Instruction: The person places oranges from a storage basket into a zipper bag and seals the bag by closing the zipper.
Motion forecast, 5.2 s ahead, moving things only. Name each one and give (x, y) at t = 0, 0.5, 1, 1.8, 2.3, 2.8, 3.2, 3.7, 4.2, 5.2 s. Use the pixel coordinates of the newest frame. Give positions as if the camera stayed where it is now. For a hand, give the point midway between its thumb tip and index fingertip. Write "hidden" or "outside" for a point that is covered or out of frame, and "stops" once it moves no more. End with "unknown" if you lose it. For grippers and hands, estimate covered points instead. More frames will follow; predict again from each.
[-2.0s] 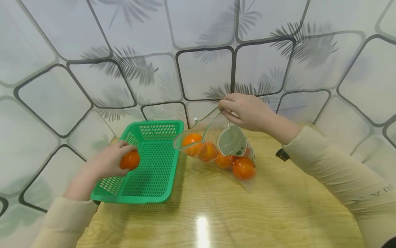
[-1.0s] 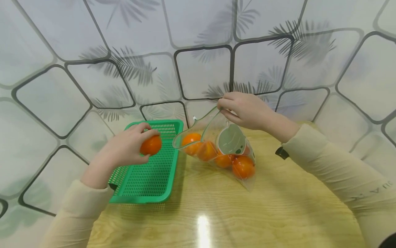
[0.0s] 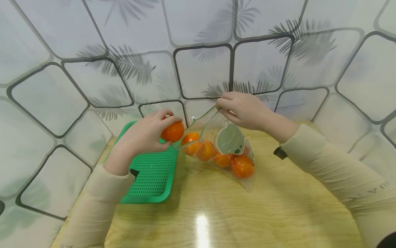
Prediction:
orange: (173, 131) (183, 128) (192, 127) (198, 130) (198, 129) (202, 130) (209, 132) (209, 132) (209, 132) (211, 129)
left hand: (175, 132) (185, 129) (196, 129) (202, 132) (200, 129) (198, 129) (200, 129) (196, 130) (198, 140) (191, 130)

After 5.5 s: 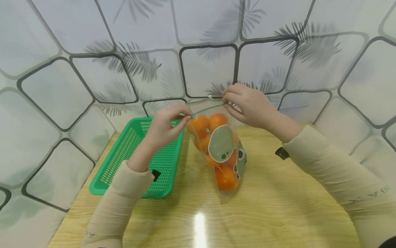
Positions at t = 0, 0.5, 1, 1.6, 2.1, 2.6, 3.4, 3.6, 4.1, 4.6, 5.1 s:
orange: (218, 123) (219, 130) (221, 136) (228, 140) (230, 141) (232, 138) (233, 133) (232, 134) (233, 135) (229, 137) (231, 147)
clear zipper bag with green cartoon print, holding oranges: (219, 146) (213, 154) (210, 158) (208, 154) (209, 150) (211, 144) (211, 138) (211, 139) (212, 140) stops
left hand: (192, 118) (192, 117) (187, 119) (177, 116) (170, 109) (170, 103) (168, 100) (167, 101) (169, 106) (168, 105) (170, 108)
right hand: (225, 105) (226, 108) (224, 108) (235, 109) (241, 110) (248, 104) (254, 108) (252, 109) (252, 110) (252, 104) (250, 109)

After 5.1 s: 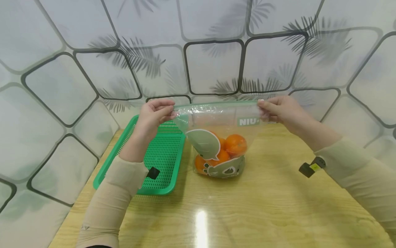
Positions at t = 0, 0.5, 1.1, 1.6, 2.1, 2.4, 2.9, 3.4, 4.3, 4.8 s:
left hand: (174, 105) (175, 105) (181, 99) (207, 91) (235, 91) (249, 96) (258, 103) (259, 107) stops
right hand: (256, 107) (257, 113) (255, 117) stops

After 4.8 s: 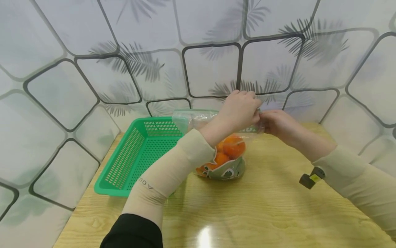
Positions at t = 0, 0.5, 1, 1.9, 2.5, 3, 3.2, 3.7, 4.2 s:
left hand: (255, 111) (249, 111) (240, 110) (223, 108) (207, 112) (198, 113) (194, 113) (186, 115) (181, 115)
right hand: (255, 118) (256, 117) (257, 117) (263, 114) stops

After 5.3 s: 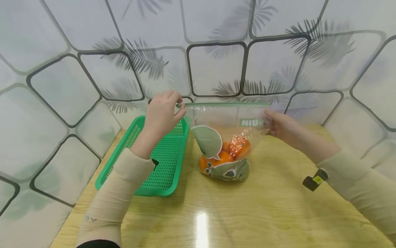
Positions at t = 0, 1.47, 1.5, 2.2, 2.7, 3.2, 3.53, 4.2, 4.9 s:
orange: (239, 147) (240, 148) (240, 148) (247, 159) (247, 159) (246, 157) (246, 154) (245, 150) hidden
clear zipper bag with green cartoon print, holding oranges: (225, 141) (225, 142) (225, 142) (230, 153) (229, 155) stops
left hand: (181, 105) (201, 131) (201, 131) (202, 137) (200, 138) (200, 138) (200, 136) (219, 150) (219, 151)
right hand: (262, 115) (247, 133) (247, 133) (250, 136) (246, 136) (246, 142) (244, 141) (249, 134) (235, 145)

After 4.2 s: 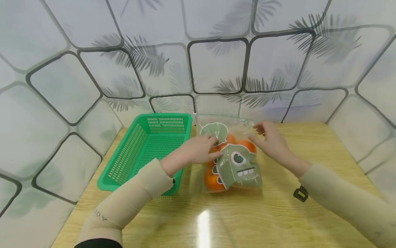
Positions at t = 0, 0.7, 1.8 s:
right hand: (250, 133) (237, 143) (233, 145)

